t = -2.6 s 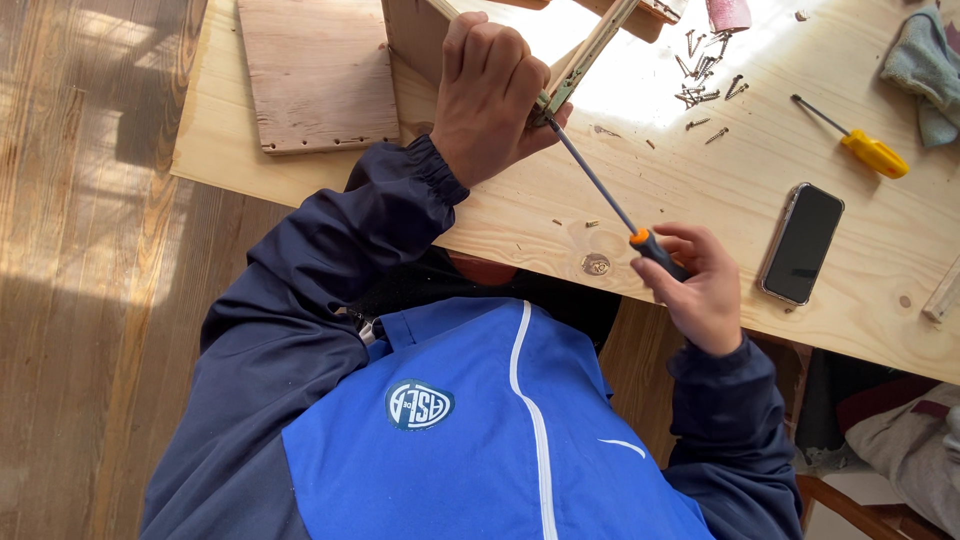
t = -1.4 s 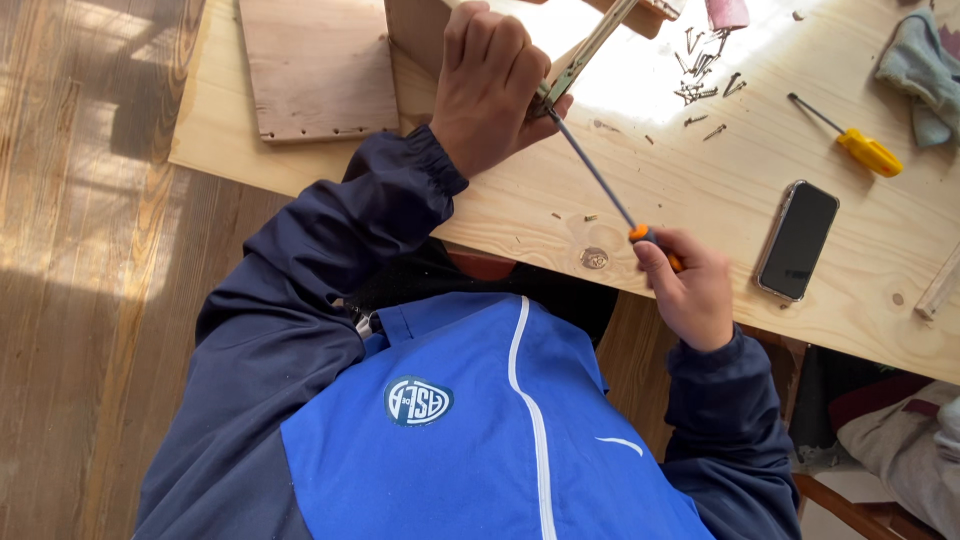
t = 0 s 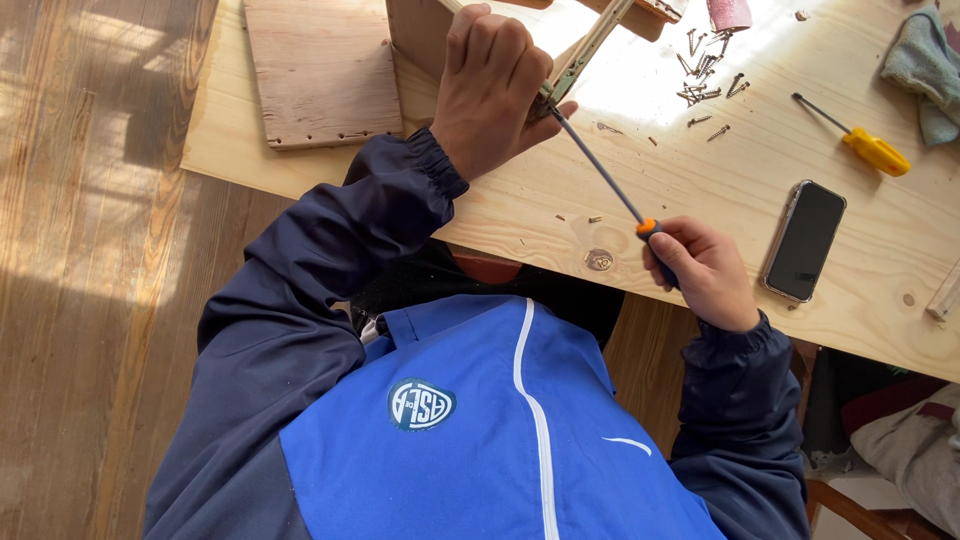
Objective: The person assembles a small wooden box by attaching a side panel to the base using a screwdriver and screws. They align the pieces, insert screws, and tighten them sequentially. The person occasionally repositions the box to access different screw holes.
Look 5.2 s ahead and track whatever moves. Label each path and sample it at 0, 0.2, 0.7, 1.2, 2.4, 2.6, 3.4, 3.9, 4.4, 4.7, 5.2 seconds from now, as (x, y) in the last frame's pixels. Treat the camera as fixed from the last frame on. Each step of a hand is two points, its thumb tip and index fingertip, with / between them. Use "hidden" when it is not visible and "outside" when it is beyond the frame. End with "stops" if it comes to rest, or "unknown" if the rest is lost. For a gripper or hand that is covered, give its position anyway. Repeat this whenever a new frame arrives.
long screwdriver with black and orange handle: (630, 207) (663, 198) (670, 196) (676, 197) (667, 204) stops
L-shaped wooden box assembly: (465, 50) (468, 47) (512, 72) (528, 84) (503, 112) (503, 112) (512, 120) (398, 81) (387, 85) stops
square wooden side panel: (324, 69) (324, 69) (324, 69) (324, 69) (321, 107) (332, 143) (274, 152) (266, 192) (520, 224) (604, 193) (573, 165)
left hand: (570, 97)/(531, 71) (566, 118)/(531, 67) (531, 65)/(516, 27) (516, 63)/(526, 67) (389, 220)/(348, 138) (382, 224)/(355, 173) (230, 194)/(219, 168) (189, 230)/(187, 196) (431, 250)/(452, 239) (461, 238)/(453, 222) (409, 184)/(378, 144)
right hand: (651, 238)/(636, 242) (665, 232)/(666, 220) (673, 226)/(689, 218) (709, 229)/(707, 228) (730, 212)/(732, 206) (696, 167)/(711, 152) (574, 142)/(625, 100) (461, 189)/(467, 177) (547, 272)/(556, 255) (650, 197)/(676, 172) (582, 154)/(584, 119)

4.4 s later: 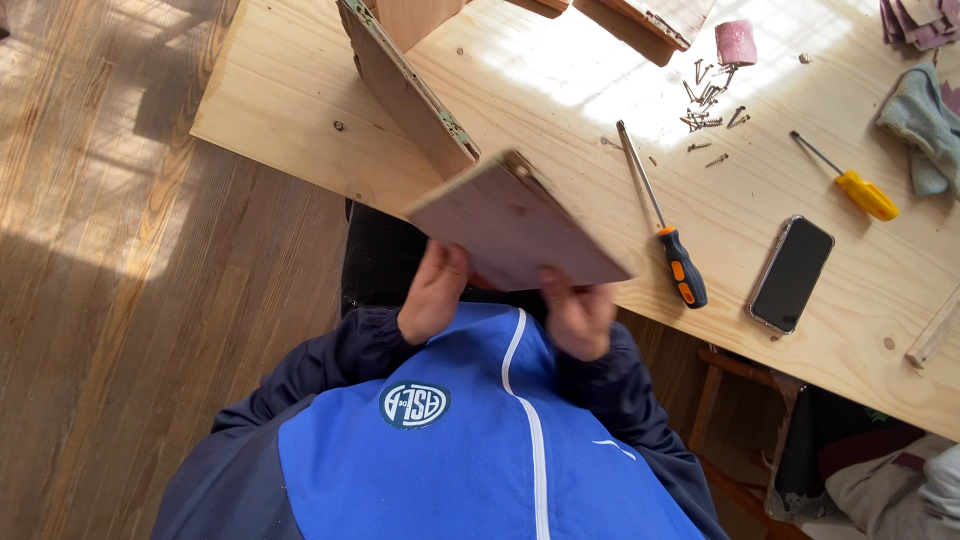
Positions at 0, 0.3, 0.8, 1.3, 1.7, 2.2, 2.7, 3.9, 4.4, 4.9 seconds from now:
square wooden side panel: (518, 225) (600, 199) (572, 161) (548, 147) (542, 124) (537, 125) stops
left hand: (428, 244)/(450, 236) (459, 233)/(453, 217) (413, 168)/(388, 126) (486, 203)/(454, 100) (501, 187)/(452, 122) (506, 180)/(453, 118) (514, 173)/(455, 119) stops
right hand: (539, 277)/(549, 262) (645, 212)/(672, 190) (583, 160)/(588, 126) (518, 167)/(502, 157) (512, 149)/(497, 138) (517, 144)/(491, 124) (508, 144)/(514, 141) (509, 155)/(507, 144) (503, 156)/(507, 146) (512, 151)/(510, 145)

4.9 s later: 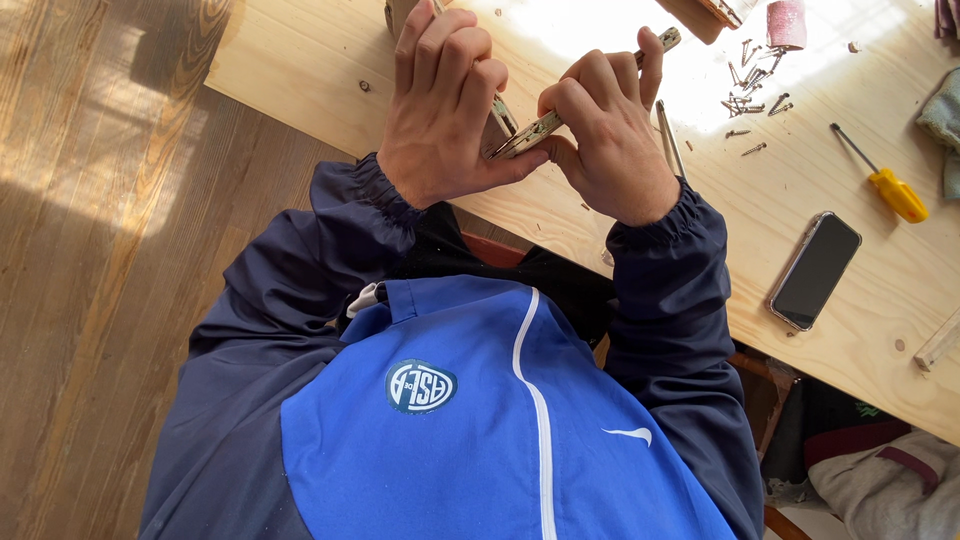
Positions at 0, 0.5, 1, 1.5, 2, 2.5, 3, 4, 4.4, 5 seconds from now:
square wooden side panel: (585, 94) (588, 92) (589, 91) (589, 92) (591, 91) (589, 89) (588, 74) (578, 58) (575, 54) (587, 52)
left hand: (557, 147)/(495, 84) (548, 152)/(507, 108) (543, 153)/(505, 108) (541, 151)/(506, 108) (542, 148)/(510, 106) (549, 149)/(508, 107) (558, 118)/(517, 91) (572, 89)/(527, 64) (567, 92)/(528, 66) (575, 89)/(533, 74)
right hand: (551, 125)/(551, 118) (541, 124)/(543, 110) (530, 125)/(542, 108) (532, 124)/(543, 109) (521, 126)/(519, 84) (552, 116)/(526, 83) (570, 102)/(542, 69) (540, 76)/(549, 46) (552, 117)/(615, 30) (784, 115)/(789, 105)

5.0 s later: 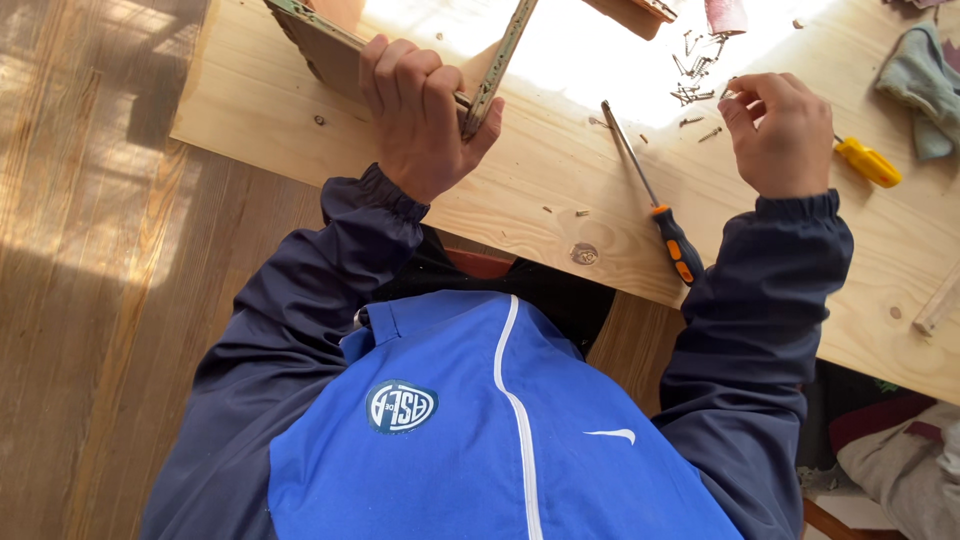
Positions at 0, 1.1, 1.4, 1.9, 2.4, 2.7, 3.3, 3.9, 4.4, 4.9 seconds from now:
L-shaped wooden box assembly: (348, 48) (328, 54) (328, 53) (324, 53) (323, 51) (326, 44) (330, 52) (337, 49) (331, 49) (327, 57)
square wooden side panel: (499, 63) (495, 51) (494, 52) (491, 52) (493, 48) (497, 43) (494, 54) (502, 54) (497, 56) (492, 63)
small metal screw: (690, 121) (513, 129) (481, 127) (477, 127) hidden hidden hidden hidden hidden hidden
small metal screw: hidden hidden hidden hidden hidden hidden hidden (685, 97) (675, 100) (485, 159)
right hand: (722, 98)/(726, 88) (523, 134)/(527, 128) (491, 131)/(492, 127) (481, 124)/(486, 117) (487, 107)/(470, 53) (487, 113)/(480, 57) (528, 174)/(564, 77) (688, 111)/(698, 92) (674, 114)/(675, 119) (489, 167)/(490, 165)

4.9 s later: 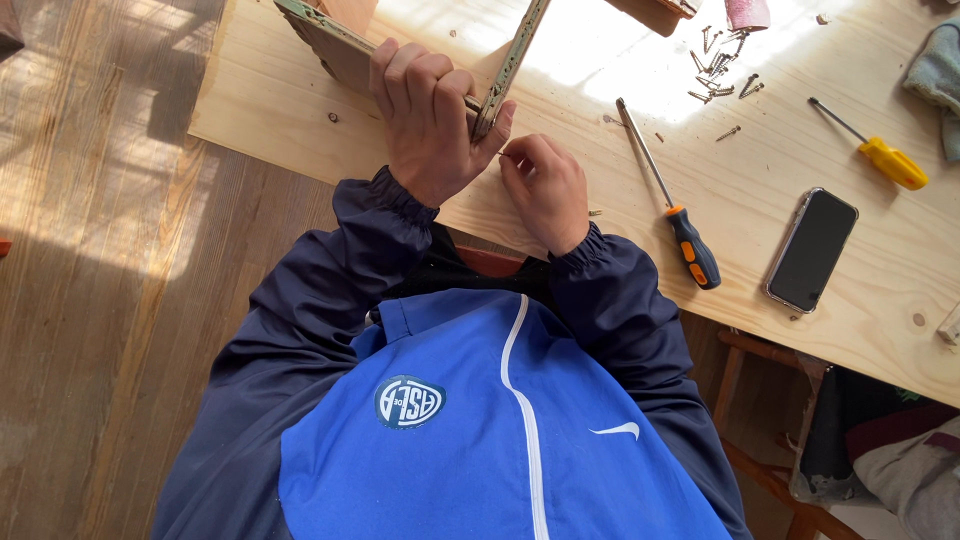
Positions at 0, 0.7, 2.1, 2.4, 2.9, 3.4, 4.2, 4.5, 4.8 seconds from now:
long screwdriver with black and orange handle: (667, 197) (667, 197) (667, 197) (667, 197) (667, 197) (667, 197) (667, 197) (658, 200) (584, 194)
right hand: (506, 163)/(507, 161) (493, 163)/(495, 165) (488, 157)/(499, 159) (485, 150)/(497, 152) (491, 133)/(504, 143) (498, 129)/(509, 138) (567, 176)/(594, 155) (662, 225)/(683, 217) (601, 208)/(614, 187)

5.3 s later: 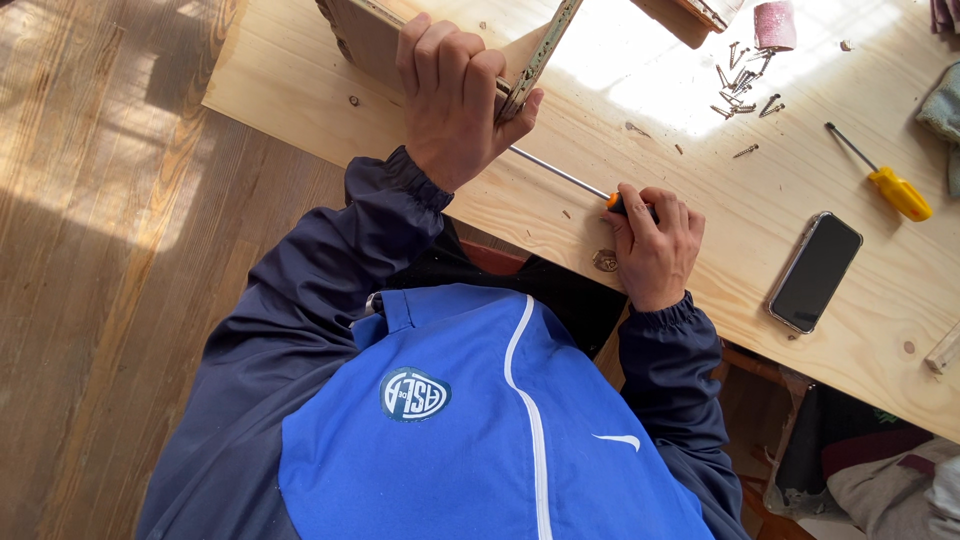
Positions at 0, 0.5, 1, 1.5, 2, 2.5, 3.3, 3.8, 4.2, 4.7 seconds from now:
long screwdriver with black and orange handle: (597, 192) (596, 192) (597, 195) (589, 208) (600, 196) (601, 195) (594, 203) (604, 195) (588, 210) (597, 202)
right hand: (608, 204)/(621, 186) (610, 201)/(629, 185) (609, 224)/(639, 215) (604, 223)/(619, 215) (611, 209)/(634, 208) (602, 208)/(635, 205) (598, 214)/(627, 213) (605, 210)/(638, 210) (600, 220)/(608, 253) (597, 223)/(629, 220)

